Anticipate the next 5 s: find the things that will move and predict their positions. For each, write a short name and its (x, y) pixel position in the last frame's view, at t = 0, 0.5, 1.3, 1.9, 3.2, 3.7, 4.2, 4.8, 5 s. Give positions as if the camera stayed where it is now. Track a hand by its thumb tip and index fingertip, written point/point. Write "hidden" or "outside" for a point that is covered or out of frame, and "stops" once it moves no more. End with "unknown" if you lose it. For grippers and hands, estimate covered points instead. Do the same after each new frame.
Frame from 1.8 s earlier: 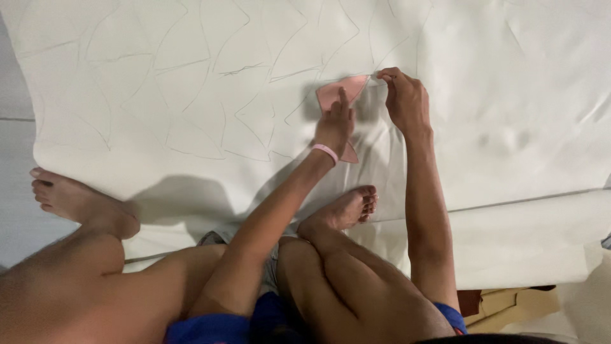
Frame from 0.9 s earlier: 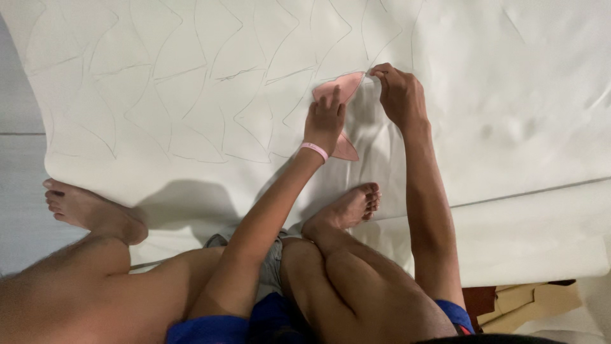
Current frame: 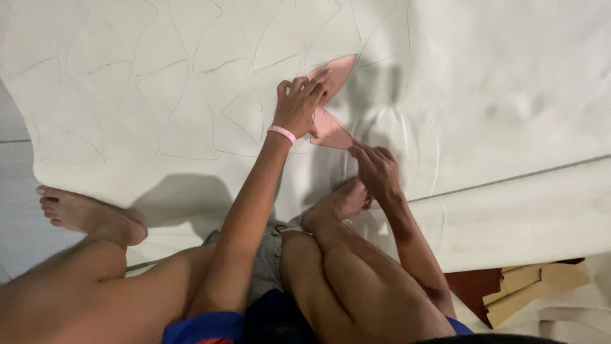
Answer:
pink bow-shaped pattern template: (322, 104) (321, 103) (319, 103) (316, 103) (358, 107) (356, 101) (354, 101) (353, 96) (354, 96)
left hand: (317, 139)/(323, 92) (315, 136)/(323, 92) (315, 136)/(322, 94) (314, 129)/(321, 93) (347, 120)/(342, 81) (347, 130)/(345, 85) (346, 130)/(344, 85) (354, 114)/(360, 88) (345, 124)/(359, 108)
right hand: (360, 154)/(352, 150) (336, 155)/(328, 152) (369, 109)/(363, 103) (327, 120)/(320, 115) (370, 158)/(387, 130) (374, 145)/(382, 127) (373, 144)/(381, 125) (396, 124)/(402, 111) (396, 101)/(390, 93)

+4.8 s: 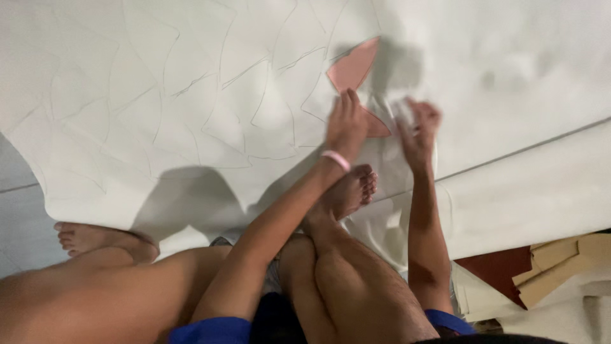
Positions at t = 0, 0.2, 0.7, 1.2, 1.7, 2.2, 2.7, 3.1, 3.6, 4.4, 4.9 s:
pink bow-shaped pattern template: (349, 94) (353, 92) (348, 93) (345, 95) (344, 87) (346, 96) (347, 104) (358, 105) (356, 113) (352, 117) (351, 117)
thin marking pen: hidden hidden hidden hidden hidden hidden (391, 50) hidden hidden (399, 155) (353, 163)
left hand: (354, 112)/(355, 85) (347, 123)/(360, 103) (345, 122)/(353, 107) (341, 126)/(352, 111) (341, 124)/(346, 123) (354, 130)/(358, 113) (350, 117)/(358, 90) (348, 139)/(361, 82) (353, 148)/(363, 86) (351, 150)/(358, 91) (350, 151)/(356, 92)
right hand: (400, 118)/(405, 102) (393, 95)/(386, 87) (351, 131)/(347, 130) (334, 76)/(332, 74) (345, 113)/(346, 109) (347, 76)/(341, 73) (404, 48)/(399, 54) (382, 92)/(376, 87) (406, 158)/(397, 152) (405, 164)/(400, 164) (354, 176)/(351, 171)

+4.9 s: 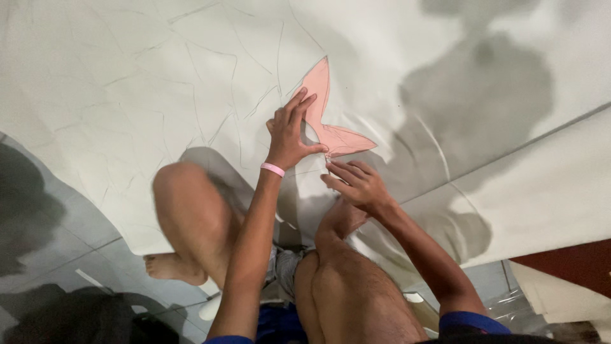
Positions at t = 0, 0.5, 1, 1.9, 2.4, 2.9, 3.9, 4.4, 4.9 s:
pink bow-shaped pattern template: (316, 122) (311, 124) (307, 126) (309, 127) (306, 126) (278, 123) outside stops
thin marking pen: (329, 168) (335, 123) (322, 130) hidden hidden (411, 127) hidden hidden hidden
left hand: (329, 153)/(313, 97) (329, 155)/(309, 100) (326, 159)/(306, 102) (323, 159)/(307, 103) (323, 156)/(304, 102) (292, 143)/(281, 122) (310, 66)/(299, 39) (310, 112)/(296, 85) (317, 104)/(295, 77)
right hand: (333, 181)/(329, 176) (352, 134)/(343, 134) (334, 130)/(328, 132) (323, 76)/(318, 78) (328, 140)/(323, 140) (426, 148)/(419, 151) (449, 185)/(454, 185) (440, 157)/(447, 151) (432, 170)/(439, 159)

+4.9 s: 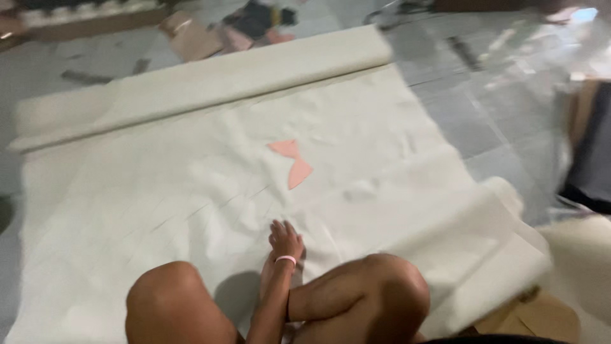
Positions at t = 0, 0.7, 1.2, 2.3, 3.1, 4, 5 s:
pink bow-shaped pattern template: (297, 158) (297, 158) (309, 180) (298, 171) (295, 171) (293, 172) (290, 178)
left hand: (300, 234)/(286, 218) (344, 273)/(343, 261) (345, 241)/(344, 237) (297, 210)/(282, 174) (296, 210)/(279, 174) (300, 201)/(301, 180) (294, 215)/(307, 191)
right hand: (383, 267)/(385, 258) (349, 214)/(354, 203) (323, 215)/(320, 182) (311, 213)/(312, 183) (311, 213)/(310, 183) (310, 163)/(308, 158) (289, 172)/(285, 173)

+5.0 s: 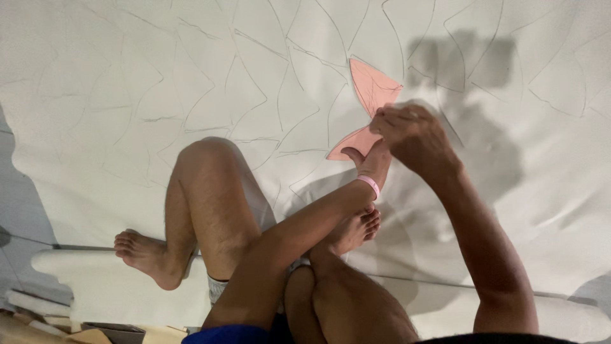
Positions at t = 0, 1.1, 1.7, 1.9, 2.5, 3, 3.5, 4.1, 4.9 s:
thin marking pen: hidden hidden hidden (407, 86) hidden hidden (389, 160) (395, 161) hidden
left hand: (343, 151)/(381, 132) (336, 151)/(396, 121) (338, 146)/(400, 125) (339, 143)/(385, 120) (359, 127)/(387, 116) (357, 127)/(384, 117) (355, 127)/(383, 117) stops
right hand: (382, 131)/(376, 128) (369, 94)/(364, 93) (381, 69)/(375, 69) (420, 92)/(413, 94) (401, 164)/(392, 161) (355, 181)/(348, 179) (390, 174)/(385, 174) (399, 174)/(393, 173) (397, 80)/(393, 77)

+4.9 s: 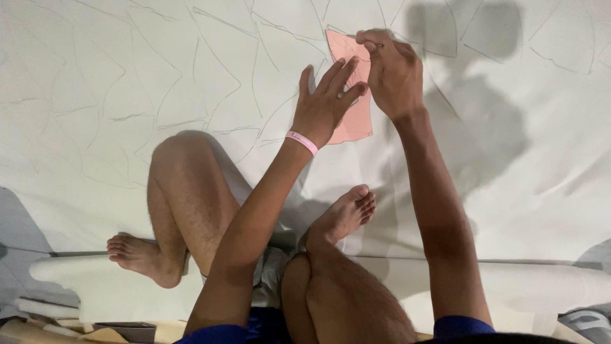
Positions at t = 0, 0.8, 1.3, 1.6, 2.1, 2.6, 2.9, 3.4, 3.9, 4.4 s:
pink bow-shaped pattern template: (359, 94) (361, 103) (418, 133) (419, 125) (407, 115) (407, 114) (405, 113) (394, 110) (400, 107) (397, 104)
left hand: (337, 103)/(360, 87) (348, 100)/(339, 47) (383, 186)/(387, 180) (368, 146)/(369, 134) (366, 150)/(382, 95) (367, 150)/(383, 97) (365, 154)/(381, 95) (363, 152)/(403, 124) (361, 150)/(403, 121) (360, 151)/(407, 126)
right hand: (371, 43)/(366, 40) (444, 113)/(435, 109) (470, 170)/(470, 167) (392, 170)/(420, 133) (387, 164)/(411, 125) (389, 164)/(409, 126) (390, 162)/(409, 124) (406, 125)/(399, 116) (368, 156)/(353, 158) (406, 121)/(399, 114)

